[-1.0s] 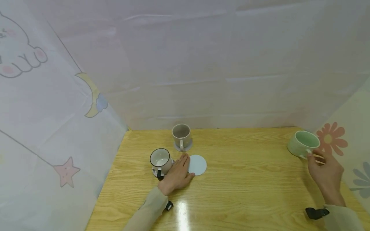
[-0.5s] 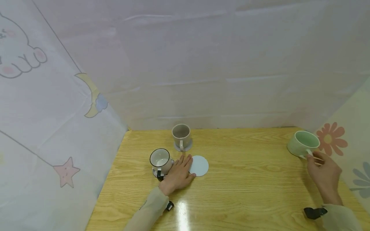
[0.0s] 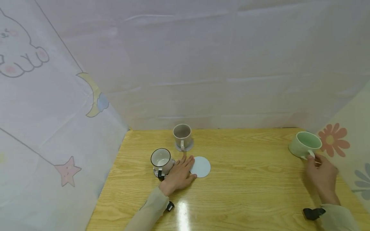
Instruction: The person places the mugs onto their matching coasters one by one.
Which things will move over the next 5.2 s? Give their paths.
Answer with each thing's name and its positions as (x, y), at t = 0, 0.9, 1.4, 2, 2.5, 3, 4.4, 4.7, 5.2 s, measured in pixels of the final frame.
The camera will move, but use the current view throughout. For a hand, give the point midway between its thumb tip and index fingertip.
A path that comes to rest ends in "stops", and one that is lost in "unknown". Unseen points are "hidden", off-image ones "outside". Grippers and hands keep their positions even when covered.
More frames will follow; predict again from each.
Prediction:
light green mug: (305, 145) (305, 145) (305, 146) (305, 145) (304, 143) (303, 143) (294, 145) stops
right hand: (317, 156) (312, 156) (312, 157) (312, 156) (311, 155) (309, 155) (300, 159) (298, 160) (297, 162)

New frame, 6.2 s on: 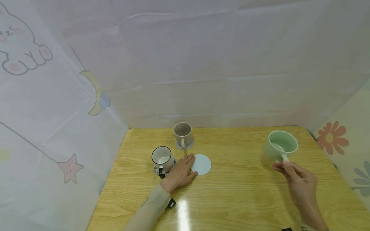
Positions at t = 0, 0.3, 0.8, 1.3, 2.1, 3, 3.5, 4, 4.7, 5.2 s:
light green mug: (281, 146) (277, 147) (267, 149) (258, 149) (249, 151) (240, 153) (233, 154) (227, 154) (221, 154) (218, 155)
right hand: (286, 162) (282, 164) (272, 166) (263, 167) (251, 171) (240, 174) (234, 175) (228, 176) (222, 175) (220, 175)

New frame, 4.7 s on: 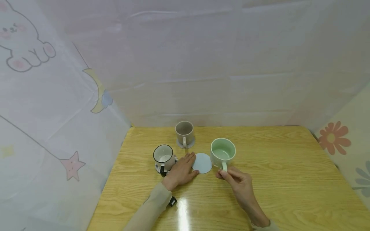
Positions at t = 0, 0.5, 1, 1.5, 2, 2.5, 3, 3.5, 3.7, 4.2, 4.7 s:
light green mug: (223, 153) (220, 153) (216, 154) (212, 155) (209, 156) (207, 156) (206, 157) (204, 156) stops
right hand: (224, 174) (222, 174) (218, 174) (214, 174) (212, 174) (209, 174) (207, 174) (205, 174) stops

